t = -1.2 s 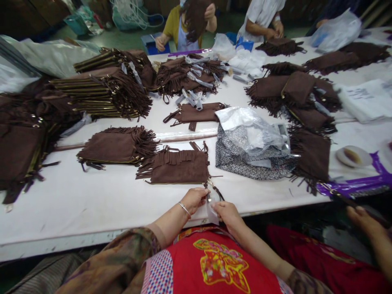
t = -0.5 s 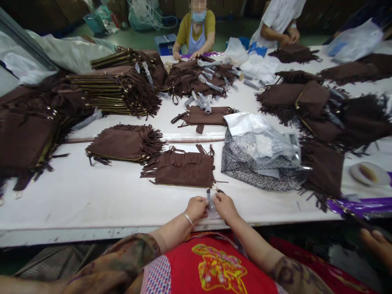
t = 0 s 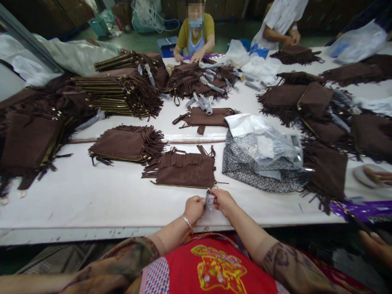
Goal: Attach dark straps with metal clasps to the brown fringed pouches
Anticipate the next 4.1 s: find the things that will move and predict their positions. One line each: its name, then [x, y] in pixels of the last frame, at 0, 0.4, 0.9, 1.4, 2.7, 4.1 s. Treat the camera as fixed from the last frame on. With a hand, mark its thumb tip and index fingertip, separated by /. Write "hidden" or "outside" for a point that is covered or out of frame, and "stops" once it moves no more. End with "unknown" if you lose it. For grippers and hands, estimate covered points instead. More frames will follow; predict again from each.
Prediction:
right hand: [211, 189]/[209, 193] [209, 187]/[208, 193] [211, 198]/[210, 194] [210, 194]/[209, 195] [211, 201]/[209, 203] [207, 201]/[203, 199]

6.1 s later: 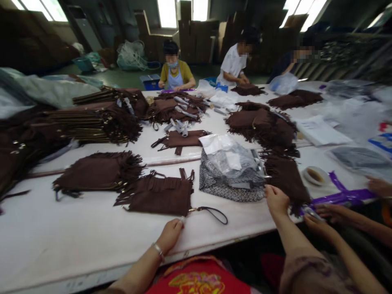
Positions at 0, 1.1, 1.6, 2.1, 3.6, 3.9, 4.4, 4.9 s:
brown fringed pouch: [162, 195] [183, 187] [189, 187] [193, 186] [173, 208] stops
small translucent wrapping sheet: [181, 220] [204, 205] hidden hidden [200, 239] [198, 239] stops
left hand: [181, 222]/[182, 232] [208, 201]/[207, 204] unknown
right hand: [267, 190]/[264, 190] [239, 203]/[237, 206] unknown

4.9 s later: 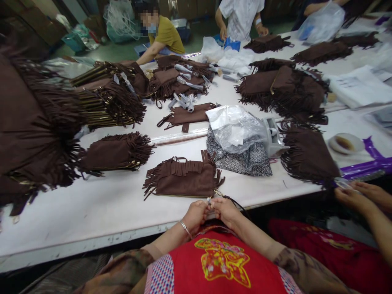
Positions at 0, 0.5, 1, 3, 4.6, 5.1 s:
brown fringed pouch: [185, 178] [183, 177] [185, 179] [189, 156] stops
dark wrist strap with metal clasp: [235, 203] [235, 203] [235, 203] [219, 211] hidden hidden
small translucent wrapping sheet: [209, 206] [208, 201] [209, 202] [193, 181] stops
left hand: [208, 200]/[209, 208] [208, 199]/[208, 207] [210, 200]/[210, 209] [219, 195]/[222, 201] [269, 151]/[268, 156] unknown
right hand: [211, 204]/[210, 205] [211, 200]/[207, 202] [210, 199]/[210, 203] [219, 220]/[220, 224] [309, 186]/[313, 193] [268, 156]/[266, 151]

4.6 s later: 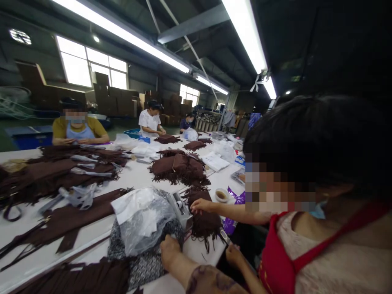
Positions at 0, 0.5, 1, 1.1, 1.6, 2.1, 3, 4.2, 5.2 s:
right hand: [217, 255]/[220, 262] [172, 247]/[170, 241] outside outside outside outside outside outside outside

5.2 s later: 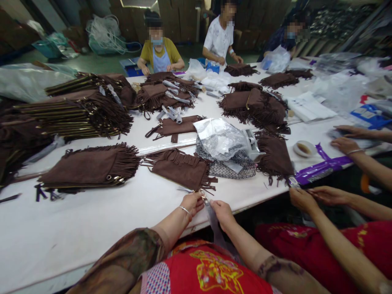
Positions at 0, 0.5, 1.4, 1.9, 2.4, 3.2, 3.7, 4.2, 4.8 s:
dark wrist strap with metal clasp: [213, 220] [212, 217] [212, 219] [212, 217] [214, 216] [210, 218] [212, 216] [209, 221] [191, 225]
long translucent wrapping sheet: [216, 227] [213, 222] [214, 222] [214, 221] [214, 216] [209, 215] [209, 211] [207, 217] [192, 220]
right hand: [211, 201]/[210, 207] [208, 199]/[207, 206] [202, 196]/[199, 196] [203, 195]/[201, 196] [201, 190]/[199, 191] [204, 196]/[203, 202] [204, 191]/[203, 197] [199, 189]/[199, 194] [199, 187]/[204, 192]

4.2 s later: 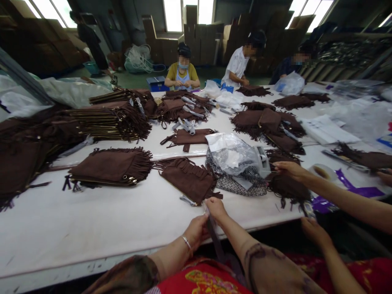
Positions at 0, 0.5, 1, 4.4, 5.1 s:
dark wrist strap with metal clasp: [214, 235] [195, 236] [196, 238] [196, 216] [197, 225]
long translucent wrapping sheet: [212, 230] [197, 231] [196, 236] [198, 212] [198, 222]
right hand: [206, 199]/[206, 205] [207, 198]/[211, 204] [204, 208]/[202, 219] [277, 176]/[275, 179] [199, 217]/[202, 225]

